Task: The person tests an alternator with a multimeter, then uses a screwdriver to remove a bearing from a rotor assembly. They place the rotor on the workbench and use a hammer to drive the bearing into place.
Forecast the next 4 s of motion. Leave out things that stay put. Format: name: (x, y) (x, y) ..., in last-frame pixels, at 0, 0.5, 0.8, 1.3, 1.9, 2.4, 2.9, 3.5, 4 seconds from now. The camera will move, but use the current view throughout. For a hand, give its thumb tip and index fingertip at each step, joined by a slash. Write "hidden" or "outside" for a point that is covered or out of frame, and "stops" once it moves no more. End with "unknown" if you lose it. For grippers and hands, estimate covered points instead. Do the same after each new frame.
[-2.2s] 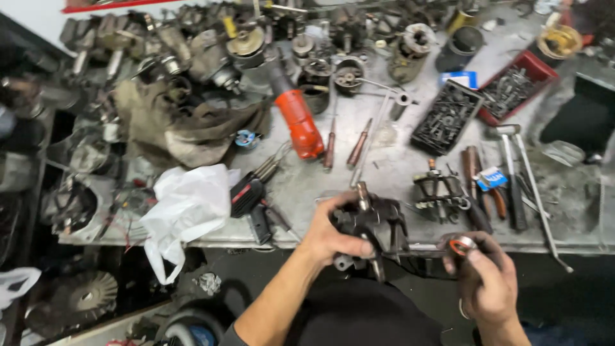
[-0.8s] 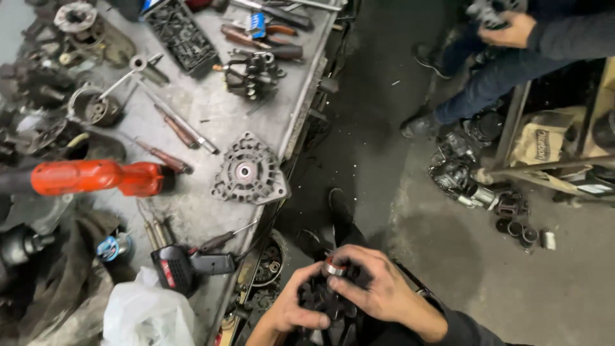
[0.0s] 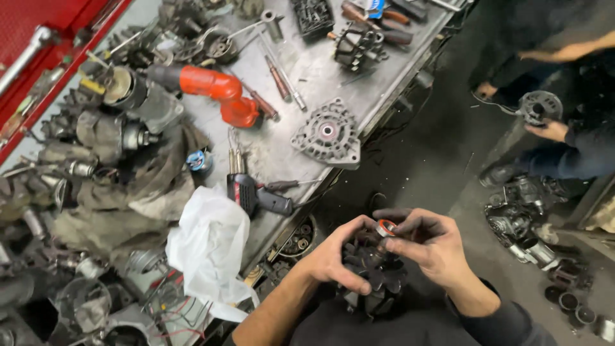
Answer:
black alternator rotor: (371, 274) (373, 278) (378, 275) (374, 274) (371, 275) (370, 277) (370, 281) (371, 278) (350, 274)
small orange-sealed bearing: (386, 229) (389, 233) (391, 236) (394, 240) (391, 238) (382, 266) (380, 270) (379, 259) (345, 239)
left hand: (364, 289)/(380, 234) (371, 292)/(381, 237) (382, 297)/(383, 234) (378, 293)/(381, 234) (371, 294)/(383, 245) (369, 311)/(382, 228) (369, 318)/(382, 240) (368, 300)/(376, 233) (318, 261)/(353, 215)
right hand: (394, 240)/(400, 232) (389, 255)/(386, 237) (398, 234)/(394, 224) (401, 255)/(391, 226) (402, 250)/(397, 234) (389, 289)/(379, 252) (393, 284)/(383, 257) (395, 250)/(381, 236) (369, 313)/(351, 229)

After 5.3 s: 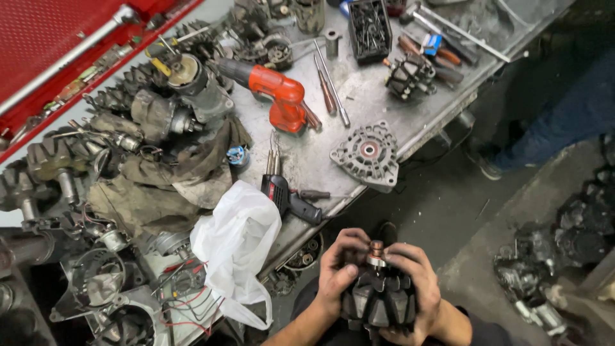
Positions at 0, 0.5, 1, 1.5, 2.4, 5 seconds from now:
black alternator rotor: (378, 293) (342, 274) (362, 249) (361, 253) (398, 220) (428, 219)
small orange-sealed bearing: (376, 259) (333, 249) (351, 240) (355, 256) hidden hidden
hollow steel driver sleeve: (332, 44) (332, 44) (332, 44) (336, 53) (409, 141) (450, 181)
left hand: (352, 272)/(365, 247) (310, 265)/(344, 234) (343, 267)/(361, 230) (346, 248)/(349, 241) (393, 231)/(382, 186) (439, 230)/(433, 212)
right hand: (381, 321)/(390, 259) (377, 301)/(361, 233) (384, 164)/(379, 133) (328, 74)/(336, 57) (415, 193)/(384, 153) (425, 206)/(403, 199)

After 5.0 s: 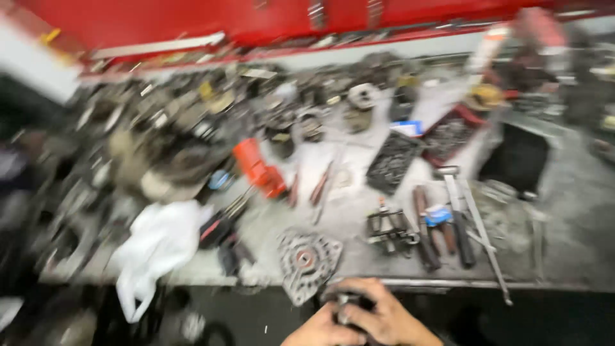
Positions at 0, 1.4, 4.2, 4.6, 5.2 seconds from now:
black alternator rotor: (354, 322) outside hidden hidden hidden
hollow steel driver sleeve: (346, 306) outside hidden hidden (321, 328)
heavy square-headed hammer: hidden hidden (308, 298) (318, 315) (339, 267)
left hand: (355, 339)/(363, 319) outside unknown
right hand: (345, 310)/(336, 291) outside (298, 310)/(307, 313) outside/(329, 338) (339, 322)/(347, 286)

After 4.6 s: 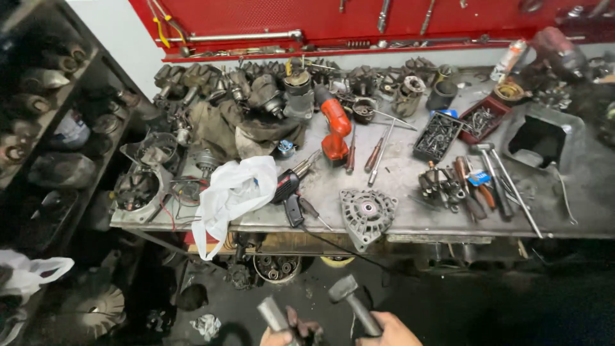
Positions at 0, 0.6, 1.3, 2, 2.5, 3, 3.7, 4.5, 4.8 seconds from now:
black alternator rotor: hidden hidden hidden hidden hidden hidden (314, 277) (296, 255) (301, 263)
hollow steel driver sleeve: hidden (395, 297) (356, 253) (329, 259) (333, 253) (337, 249) (327, 222) (313, 227) (325, 245)
heavy square-headed hammer: (354, 302) (404, 243) (408, 232) (387, 264) (398, 248) (394, 227) (320, 171) (311, 196) (363, 205)
right hand: (364, 342)/(365, 325) (412, 291)/(410, 263) (438, 269)/(439, 239) (416, 279)/(424, 255) (418, 264)/(427, 251) (425, 254)/(436, 233) (318, 218)/(332, 191) (323, 240)/(324, 204) (368, 251)/(378, 214)

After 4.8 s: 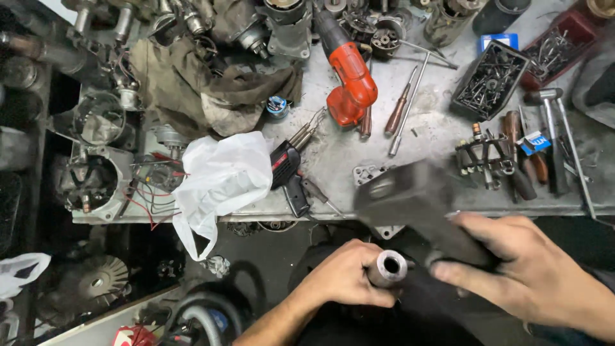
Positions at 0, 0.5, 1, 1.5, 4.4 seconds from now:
hollow steel driver sleeve: (386, 270) (373, 265) (376, 260) (370, 260) hidden
heavy square-headed hammer: (432, 219) (421, 245) (416, 227) (390, 198) (433, 202)
left hand: (393, 301)/(395, 279) (387, 285)/(373, 281) (386, 288)/(376, 277) (379, 291)/(365, 284) unknown
right hand: (448, 286)/(451, 231) (465, 283)/(472, 240) (474, 290)/(457, 257) (424, 255)/(420, 221) (461, 256)/(456, 237)

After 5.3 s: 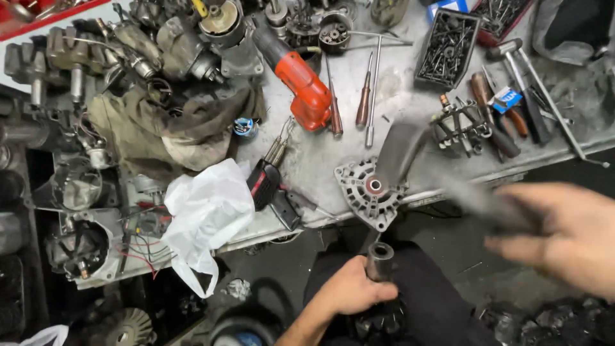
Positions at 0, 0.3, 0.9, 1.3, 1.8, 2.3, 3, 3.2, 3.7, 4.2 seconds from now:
black alternator rotor: (377, 320) (375, 330) (376, 325) (370, 319) (369, 328) (372, 330) (366, 319) (368, 327) (367, 311) (363, 313)
hollow steel driver sleeve: (380, 262) (383, 272) (383, 270) (381, 265) (382, 273) (383, 278) (379, 262) (382, 274) (382, 259) (380, 257)
heavy square-headed hammer: (442, 183) (422, 237) (464, 178) (471, 171) (426, 247) (427, 257) (469, 148) (427, 255) (425, 236) (432, 220)
right hand: (484, 259)/(482, 224) (473, 288)/(460, 262) (485, 275)/(485, 247) (487, 279)/(489, 255) (483, 293)/(475, 259) (481, 306)/(466, 272) (480, 258)/(484, 238) (495, 316)/(479, 285) (480, 297)/(466, 263) (486, 279)/(473, 256)

